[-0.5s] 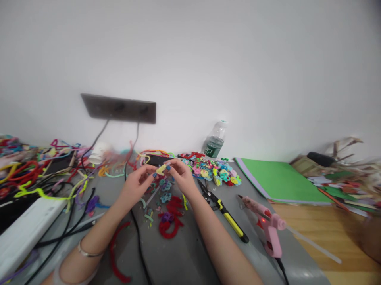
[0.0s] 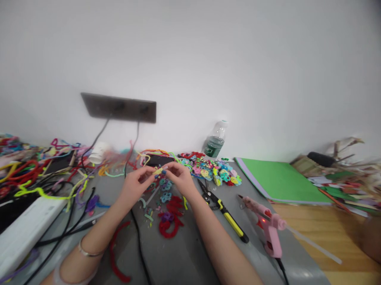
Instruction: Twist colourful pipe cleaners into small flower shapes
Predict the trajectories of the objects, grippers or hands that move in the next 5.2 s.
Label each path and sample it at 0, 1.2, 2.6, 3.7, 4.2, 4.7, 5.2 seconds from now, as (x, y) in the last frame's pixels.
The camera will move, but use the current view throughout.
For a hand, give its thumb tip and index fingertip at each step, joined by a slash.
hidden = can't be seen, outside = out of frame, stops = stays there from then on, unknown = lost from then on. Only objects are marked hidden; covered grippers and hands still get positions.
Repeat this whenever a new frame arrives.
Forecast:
pale yellow pipe cleaner flower: (159, 171) (159, 173) (161, 170) (159, 182) (158, 181) (158, 174) (158, 173)
left hand: (157, 176)/(157, 173) (156, 177)/(160, 173) (158, 175)/(158, 177) (159, 186)/(161, 179) (158, 182)/(157, 182) (160, 177)/(160, 169) (159, 175)/(157, 171)
right hand: (163, 172)/(163, 171) (162, 172)/(164, 171) (163, 169)/(164, 180) (161, 182)/(163, 189) (161, 181)/(163, 187) (159, 172)/(164, 182) (160, 172)/(161, 174)

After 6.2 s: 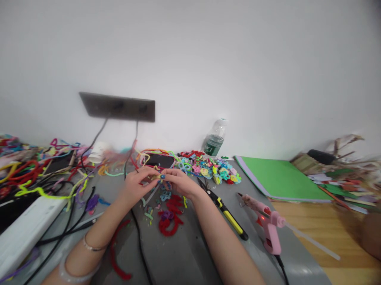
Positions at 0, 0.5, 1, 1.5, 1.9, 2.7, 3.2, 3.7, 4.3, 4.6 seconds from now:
right hand: (160, 177)/(162, 179) (160, 176)/(162, 178) (160, 168)/(160, 172) (159, 168)/(161, 170) (163, 167)/(164, 174) (161, 173)/(163, 175) (161, 172)/(163, 171) (163, 173)/(162, 171) (163, 172)/(163, 170) (162, 175)/(162, 173)

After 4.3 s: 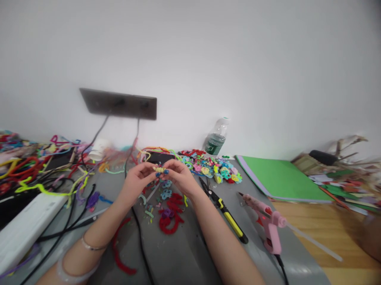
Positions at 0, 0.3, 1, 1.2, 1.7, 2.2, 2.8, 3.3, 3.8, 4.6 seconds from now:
pale yellow pipe cleaner flower: (160, 170) (160, 171) (159, 169) (159, 170) (160, 170) (161, 171) (160, 171) (161, 169) (160, 172) (157, 183)
left hand: (160, 173)/(157, 169) (160, 174)/(158, 171) (158, 170)/(154, 169) (157, 171)/(156, 168) (159, 172)/(159, 171) (160, 174)/(160, 173) (158, 174)/(159, 172) (160, 172)/(160, 169) (160, 175)/(160, 173) (160, 185)/(157, 184)
right hand: (164, 170)/(163, 169) (162, 173)/(163, 172) (163, 171)/(163, 169) (162, 172)/(162, 170) (161, 173)/(163, 172) (161, 174)/(164, 173) (160, 174)/(163, 173) (161, 171)/(164, 172) (160, 173)/(163, 174) (156, 188)/(164, 182)

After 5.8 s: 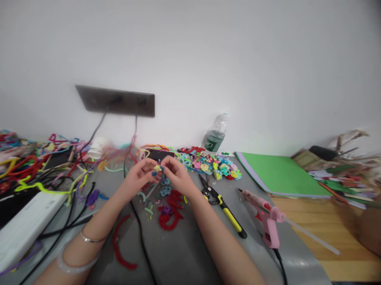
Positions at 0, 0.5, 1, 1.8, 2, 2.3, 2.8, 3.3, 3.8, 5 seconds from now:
pale yellow pipe cleaner flower: (158, 169) (157, 169) (156, 168) (153, 173) (154, 173) (156, 173) (156, 174) (156, 182) (155, 173) (157, 173)
left hand: (158, 172)/(158, 167) (160, 170)/(157, 168) (159, 169)/(158, 170) (155, 174)/(152, 174) (156, 174)/(152, 174) (158, 175)/(153, 176) (159, 177)/(154, 175) (159, 183)/(154, 180) (159, 175)/(155, 174) (160, 176)/(156, 174)
right hand: (161, 167)/(162, 169) (161, 170)/(159, 172) (160, 170)/(158, 173) (156, 171)/(156, 173) (157, 170)/(158, 172) (157, 174)/(159, 179) (158, 174)/(163, 179) (156, 176)/(163, 182) (156, 173)/(162, 178) (159, 170)/(164, 177)

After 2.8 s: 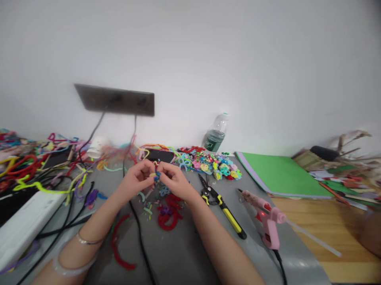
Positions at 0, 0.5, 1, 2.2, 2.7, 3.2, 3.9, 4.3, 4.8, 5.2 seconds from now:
pale yellow pipe cleaner flower: (155, 174) (155, 182) (154, 173) (156, 173) (155, 177) (156, 185) (155, 169) stops
left hand: (158, 177)/(153, 175) (158, 183)/(153, 180) (158, 175)/(154, 174) (159, 175)/(156, 174) (157, 177)/(155, 176) (156, 185)/(153, 179) (157, 173)/(152, 167) (155, 171)/(154, 165) stops
right hand: (157, 174)/(163, 179) (155, 176)/(162, 182) (155, 173)/(161, 178) (158, 170)/(163, 177) (158, 172)/(162, 177) (159, 181)/(160, 178) (160, 168)/(159, 165) (157, 168)/(158, 171) stops

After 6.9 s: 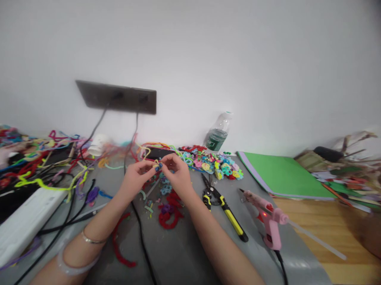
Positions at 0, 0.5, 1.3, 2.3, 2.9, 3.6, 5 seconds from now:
pale yellow pipe cleaner flower: (157, 165) (156, 164) (159, 166) (162, 172) (163, 170) (159, 164) (156, 167)
left hand: (160, 168)/(159, 167) (156, 165)/(157, 163) (159, 165)/(158, 163) (161, 176)/(161, 171) (161, 175)/(162, 170) (159, 166)/(158, 165) (158, 170)/(157, 169)

